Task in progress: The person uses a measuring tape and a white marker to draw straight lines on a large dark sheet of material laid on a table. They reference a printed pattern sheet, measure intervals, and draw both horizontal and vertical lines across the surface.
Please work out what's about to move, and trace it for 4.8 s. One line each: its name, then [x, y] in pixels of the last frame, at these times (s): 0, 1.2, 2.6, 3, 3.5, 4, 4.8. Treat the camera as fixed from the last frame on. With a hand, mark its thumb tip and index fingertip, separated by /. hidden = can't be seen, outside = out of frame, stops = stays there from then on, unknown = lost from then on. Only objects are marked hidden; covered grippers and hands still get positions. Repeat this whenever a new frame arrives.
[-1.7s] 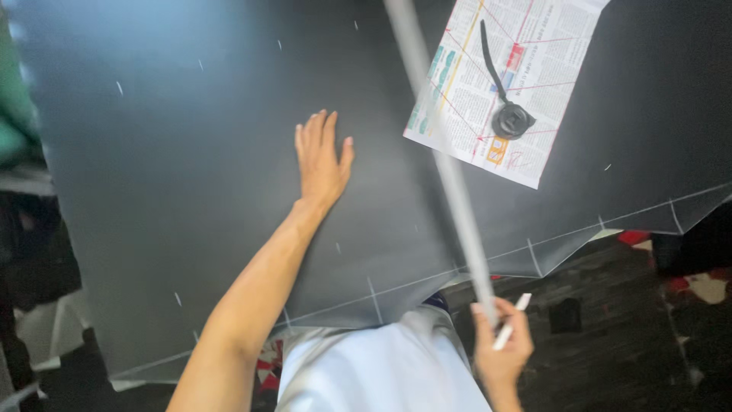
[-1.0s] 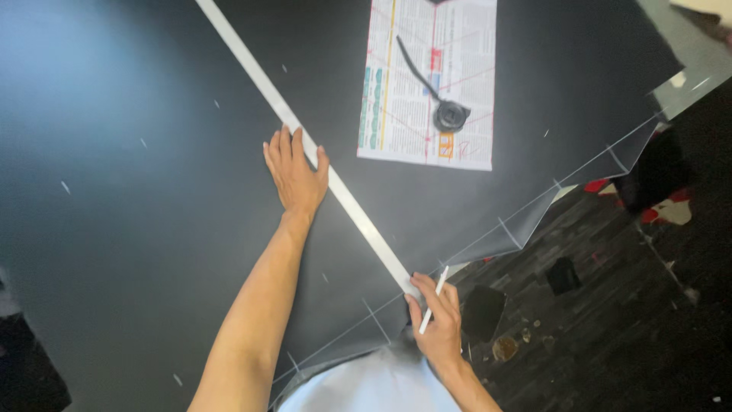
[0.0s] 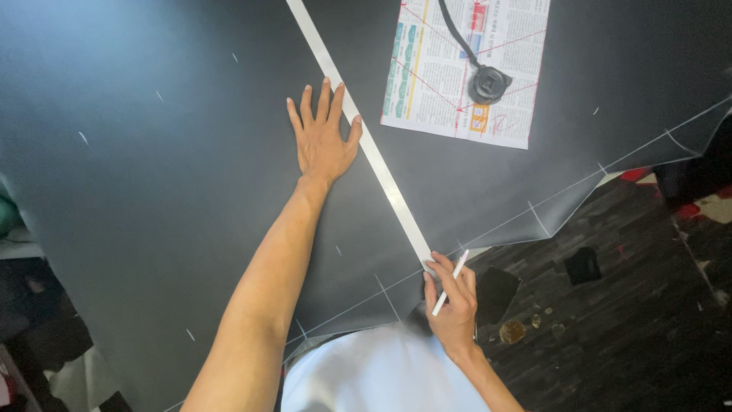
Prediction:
long white ruler: [364, 137] [363, 135] [367, 139] [332, 139] [322, 136] [325, 143] [353, 180]
white marker pen: [451, 283] [448, 278] [453, 280] [438, 296] [435, 294] [432, 296] [458, 280]
left hand: [357, 122]/[339, 85] [354, 118]/[335, 82] [359, 112]/[333, 74] [359, 186]/[307, 106] [353, 188]/[299, 112] [352, 189]/[299, 110] [358, 192]/[305, 112]
right hand: [426, 276]/[429, 261] [425, 273]/[426, 260] [428, 274]/[430, 263] [416, 291]/[417, 282] [411, 289]/[410, 281] [409, 292]/[408, 283] [452, 264]/[439, 245]

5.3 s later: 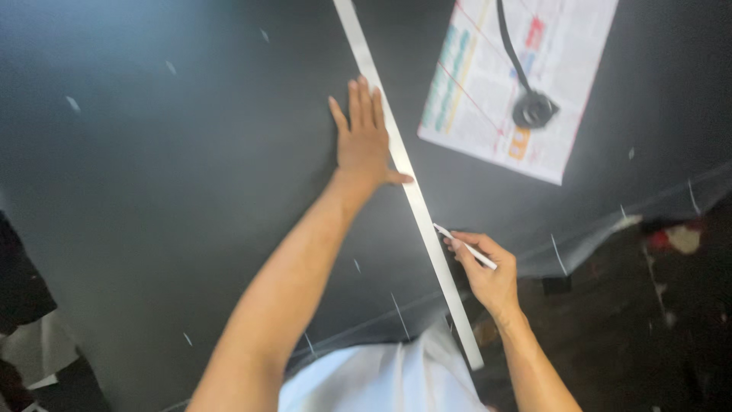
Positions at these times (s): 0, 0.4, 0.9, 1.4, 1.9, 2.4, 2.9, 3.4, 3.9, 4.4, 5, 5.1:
long white ruler: [404, 168] [367, 103] [350, 105] [377, 158] [352, 166] [359, 171] [358, 168] [356, 163] [356, 168] [359, 178] [322, 128] [316, 117]
white marker pen: [465, 246] outside [457, 261] [449, 322] [414, 330] [412, 326] [411, 324] [412, 320] [410, 320] [414, 282] [334, 78] [301, 5]
left hand: [407, 184]/[370, 90] [401, 184]/[359, 95] [381, 176]/[334, 82] [384, 177]/[349, 96] [353, 176]/[324, 91] [358, 173]/[330, 85] [359, 172]/[330, 85] [359, 169]/[328, 80] [357, 170]/[327, 82] [357, 184]/[324, 86] [340, 195]/[305, 100] [341, 192]/[305, 95]
right hand: [456, 240]/[452, 231] outside [450, 261]/[445, 251] [427, 326]/[435, 303] [395, 328]/[401, 309] [395, 321]/[399, 305] [396, 320]/[399, 304] [396, 318]/[399, 302] [393, 317]/[396, 302] [408, 282]/[410, 257] [319, 67]/[320, 61] outside

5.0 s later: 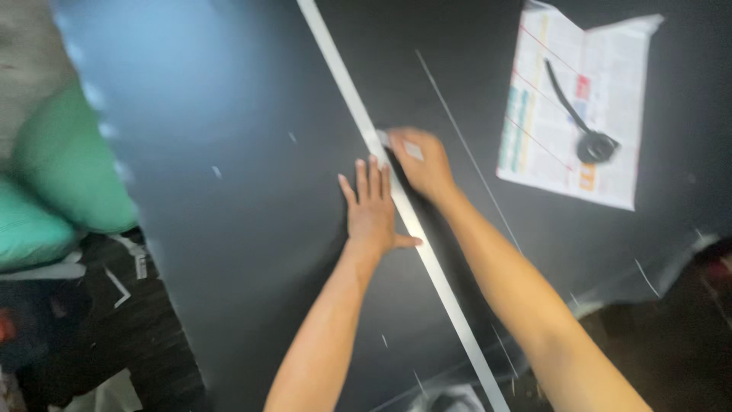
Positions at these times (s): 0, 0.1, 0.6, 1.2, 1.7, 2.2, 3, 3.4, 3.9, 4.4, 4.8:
long white ruler: [395, 189] [389, 180] [375, 179] [397, 233] [403, 247] [402, 244] [406, 249] [404, 248] [402, 241] stops
white marker pen: [405, 145] [372, 92] [481, 346] outside [482, 410] [471, 409] [473, 410] [474, 409] [471, 409] [470, 366] [452, 327]
left hand: [416, 249]/[378, 166] [416, 246]/[378, 163] [398, 247]/[362, 160] [407, 259]/[364, 178] [398, 258]/[367, 170] [401, 256]/[371, 167] [401, 256]/[370, 169] [401, 257]/[368, 168] [402, 255]/[372, 166] [399, 257]/[367, 171] [400, 254]/[372, 167]
right hand: [393, 138]/[391, 133] [365, 87]/[362, 82] [475, 349]/[465, 335] outside/[475, 393] [461, 411]/[468, 391] [454, 409]/[458, 390] [453, 410]/[458, 389] [455, 410]/[460, 388] [451, 411]/[456, 389] [468, 368]/[468, 345] [446, 325]/[444, 305]

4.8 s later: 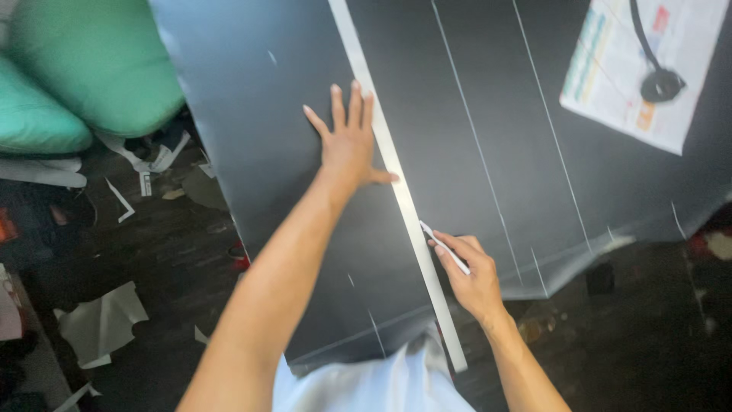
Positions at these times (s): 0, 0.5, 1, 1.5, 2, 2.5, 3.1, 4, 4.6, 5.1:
long white ruler: [393, 172] [365, 144] [367, 141] [360, 187] [349, 189] [352, 188] [354, 201] [351, 188] [358, 194] [354, 172]
white marker pen: [445, 247] [334, 7] [506, 343] [455, 356] [434, 356] [429, 355] [431, 360] [439, 362] [381, 244] [271, 19]
left hand: [392, 185]/[363, 93] [387, 191]/[351, 103] [394, 190]/[353, 102] [357, 193]/[323, 103] [341, 193]/[310, 97] [343, 197]/[316, 101] [342, 200]/[316, 104] [342, 198]/[312, 101] [333, 195]/[298, 102] [335, 206]/[296, 117]
right hand: [439, 245]/[437, 228] [323, 6]/outside [500, 339]/[490, 316] [437, 346]/[426, 347] [412, 347]/[410, 340] [409, 346]/[408, 336] [410, 350]/[407, 338] [417, 354]/[415, 336] [375, 249]/[370, 229] [267, 24]/[263, 13]

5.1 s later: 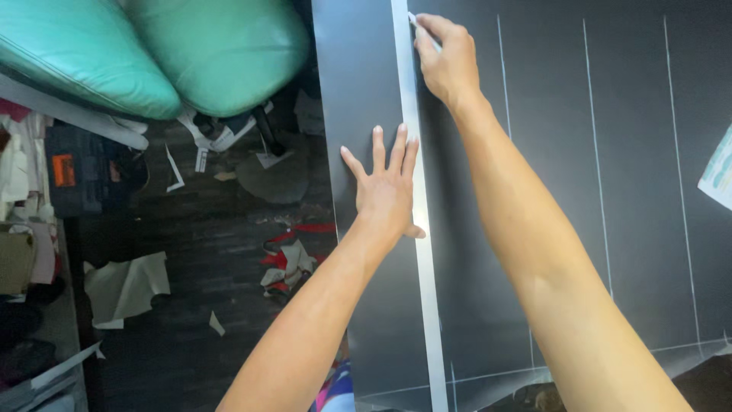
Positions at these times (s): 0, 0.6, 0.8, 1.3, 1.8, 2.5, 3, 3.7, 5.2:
long white ruler: [417, 192] [366, 169] [358, 164] [489, 197] outside outside outside stops
white marker pen: [424, 31] [549, 264] [591, 342] outside outside outside outside outside outside
newspaper pattern sheet: [719, 174] [719, 174] [719, 174] [719, 174] [719, 174] outside outside outside outside
left hand: [416, 241]/[410, 138] [393, 239]/[386, 133] [397, 258]/[386, 157] [514, 349]/[482, 303] outside outside outside outside outside
right hand: [419, 36]/[418, 22] outside outside outside outside outside outside outside outside

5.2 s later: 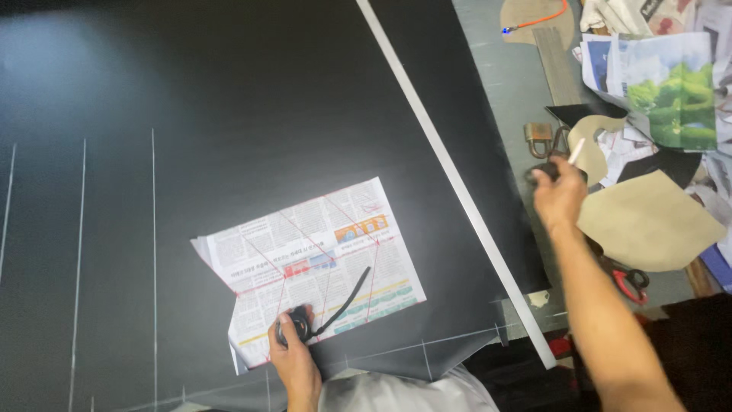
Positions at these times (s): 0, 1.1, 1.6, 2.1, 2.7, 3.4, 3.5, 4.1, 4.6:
white marker pen: [574, 154] [378, 309] [411, 305] [428, 196] [430, 193] [427, 193] [427, 193] [430, 189] [428, 187]
black tape measure with strap: [295, 325] [343, 345] [360, 333] [292, 267] [297, 254] [298, 254] [301, 255] [353, 242] [365, 234]
round metal weight: [542, 174] [327, 261] stops
left hand: [281, 314]/[290, 308] [355, 338]/[345, 323] [373, 340]/[360, 314] [306, 264]/[300, 262] [310, 253]/[304, 253] [313, 254]/[306, 253] [314, 254]/[307, 252] [361, 239]/[359, 232] [375, 231]/[367, 228]
right hand: [535, 170]/[550, 155] [362, 337]/[357, 325] [388, 322]/[384, 312] [416, 216]/[414, 211] [417, 215]/[416, 210] [420, 215]/[418, 211] stops

